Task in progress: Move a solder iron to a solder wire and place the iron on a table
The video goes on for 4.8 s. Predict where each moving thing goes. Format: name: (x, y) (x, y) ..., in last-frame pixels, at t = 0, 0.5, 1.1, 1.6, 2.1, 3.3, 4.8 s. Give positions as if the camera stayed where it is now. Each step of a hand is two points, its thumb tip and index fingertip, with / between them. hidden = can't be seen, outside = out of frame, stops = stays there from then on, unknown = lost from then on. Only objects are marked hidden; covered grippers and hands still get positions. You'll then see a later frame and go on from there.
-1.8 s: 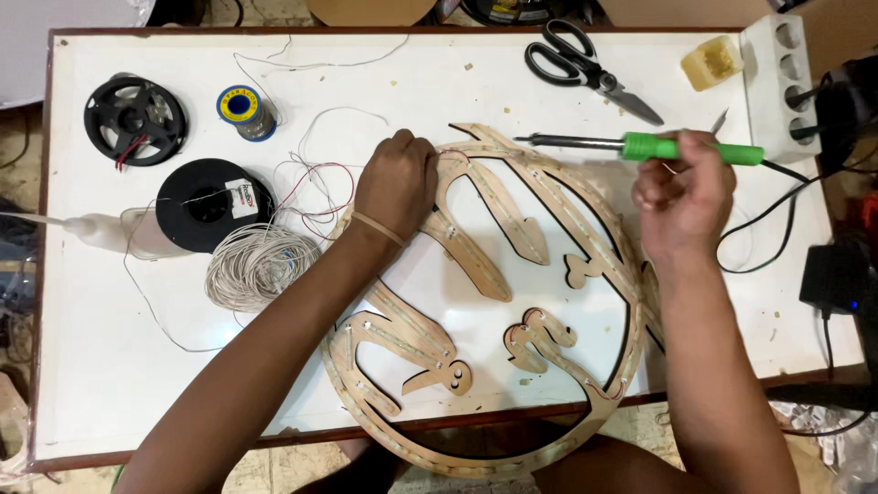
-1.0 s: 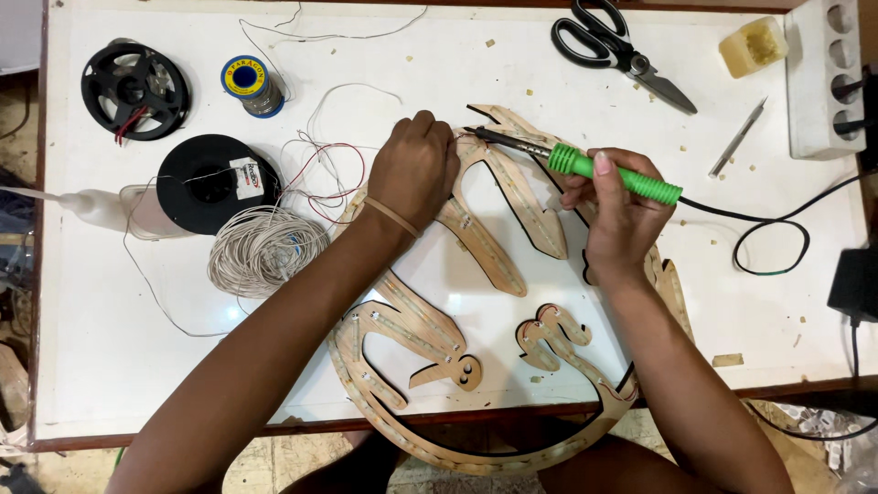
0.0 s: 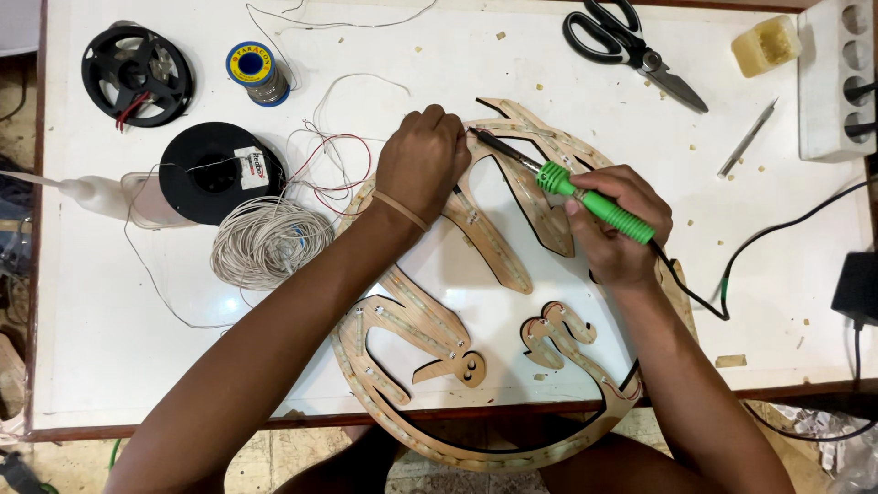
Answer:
green-handled soldering iron: (557, 180) (554, 182) (552, 182) (550, 181) (549, 184) (551, 184) (621, 153)
left hand: (456, 136)/(452, 139) (457, 137)/(453, 141) (456, 136)/(452, 140) (457, 138)/(453, 142) (457, 139)/(452, 142) (459, 140)/(454, 141) (470, 139)/(475, 118)
right hand: (571, 193)/(576, 180) (567, 196)/(571, 184) (566, 197)/(569, 186) (561, 196)/(567, 187) (562, 201)/(565, 189) (562, 201)/(567, 188) (634, 175)/(638, 162)

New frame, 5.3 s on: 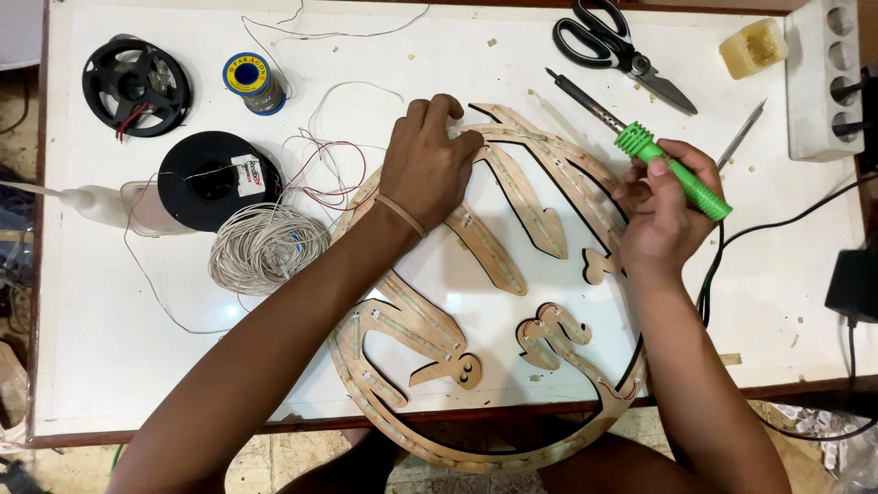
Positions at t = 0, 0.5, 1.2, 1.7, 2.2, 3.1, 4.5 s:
green-handled soldering iron: (638, 143) (661, 133) (660, 129) (601, 89) (483, 84) (469, 92) (470, 97)
short red lead wire: (483, 143) (465, 137) (467, 140) (468, 134) (463, 132) (460, 129) hidden
left hand: (466, 143)/(474, 141) (445, 145)/(444, 138) (449, 141)/(440, 145) (449, 137)/(448, 138) (450, 136)/(450, 135) (453, 132)/(457, 132) (451, 145)/(455, 142)
right hand: (655, 165)/(663, 148) (681, 157)/(687, 138) (687, 150)/(685, 129) (613, 121)/(609, 99) (480, 121)/(472, 104) (468, 128)/(453, 117) (469, 139)/(456, 119)

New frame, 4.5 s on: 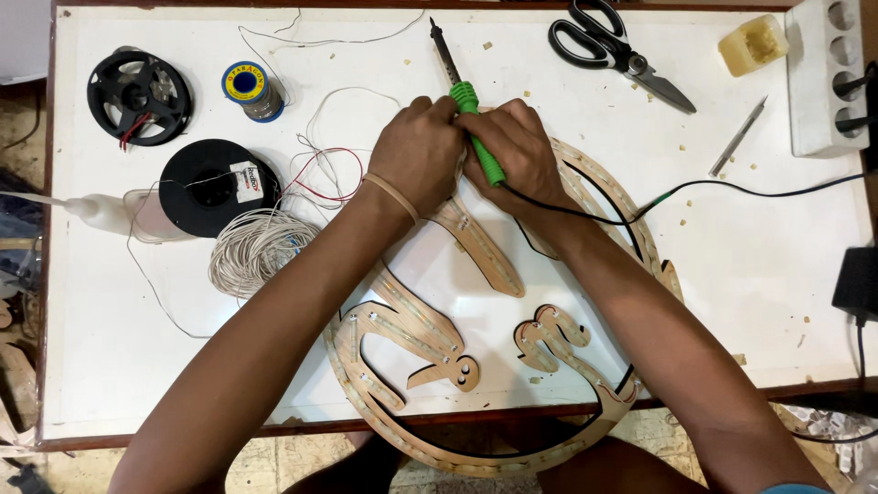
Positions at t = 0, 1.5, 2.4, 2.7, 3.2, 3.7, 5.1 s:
green-handled soldering iron: (465, 99) (469, 98) (473, 92) (475, 90) (479, 82) (486, 82) (536, 177)
right hand: (465, 139)/(451, 120) (470, 134)/(454, 114) (468, 128)/(458, 107) (466, 128)/(460, 106) (461, 127)/(463, 99) (471, 121)/(472, 94) (558, 179)/(556, 173)

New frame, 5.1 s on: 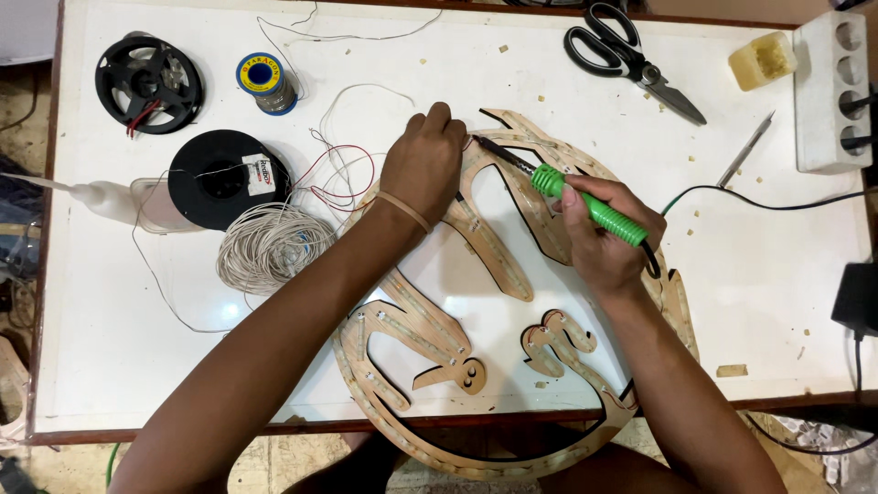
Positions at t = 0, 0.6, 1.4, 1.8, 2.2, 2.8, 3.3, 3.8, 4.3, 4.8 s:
right hand: (573, 185)/(570, 179) (569, 186)/(566, 185) (555, 190)/(555, 192) (557, 193)/(554, 193) (554, 193)/(552, 193) (557, 192)/(555, 192) (556, 192)/(553, 192) (551, 198)/(552, 197) stops

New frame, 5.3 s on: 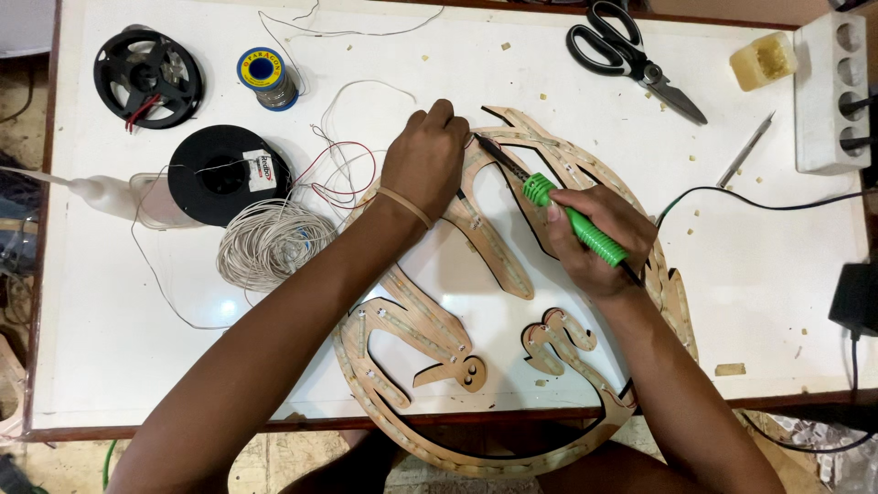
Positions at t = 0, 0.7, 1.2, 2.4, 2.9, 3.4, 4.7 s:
green-handled soldering iron: (539, 191) (542, 190) (541, 189) (600, 163) outside hidden (775, 170)
short red lead wire: (469, 140) (469, 139) (469, 139) (475, 139) (471, 139) (449, 154) (451, 159)
left hand: (461, 133)/(457, 136) (461, 135)/(458, 138) (462, 135)/(458, 139) (462, 138)/(456, 137) (450, 135)/(445, 148) (431, 153)/(429, 152) (439, 163)/(440, 170)
right hand: (554, 199)/(554, 196) (556, 198)/(553, 193) (556, 198)/(554, 194) (620, 174)/(613, 165) outside outside (836, 175)/(778, 186)

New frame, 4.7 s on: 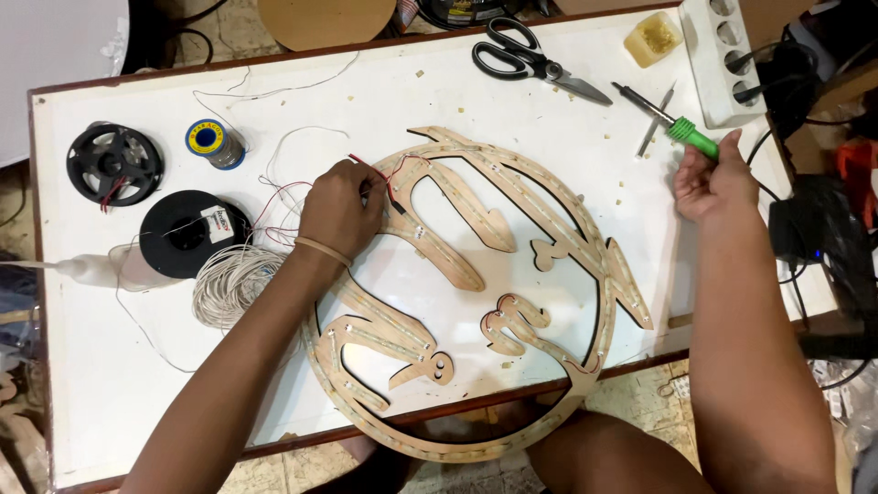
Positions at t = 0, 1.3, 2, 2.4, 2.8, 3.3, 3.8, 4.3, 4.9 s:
short red lead wire: (386, 180) (383, 178) (431, 148) stops
left hand: (375, 186)/(378, 191) (378, 189)/(370, 172) (407, 156)/(405, 154) (407, 152)/(404, 153) (410, 164)/(408, 164) (426, 167)/(423, 164) stops
right hand: (740, 125)/(695, 145) (486, 179)/(481, 147) (520, 184)/(540, 161) (474, 152)/(472, 142) (452, 155)/(446, 151) (447, 157)/(444, 155) stops

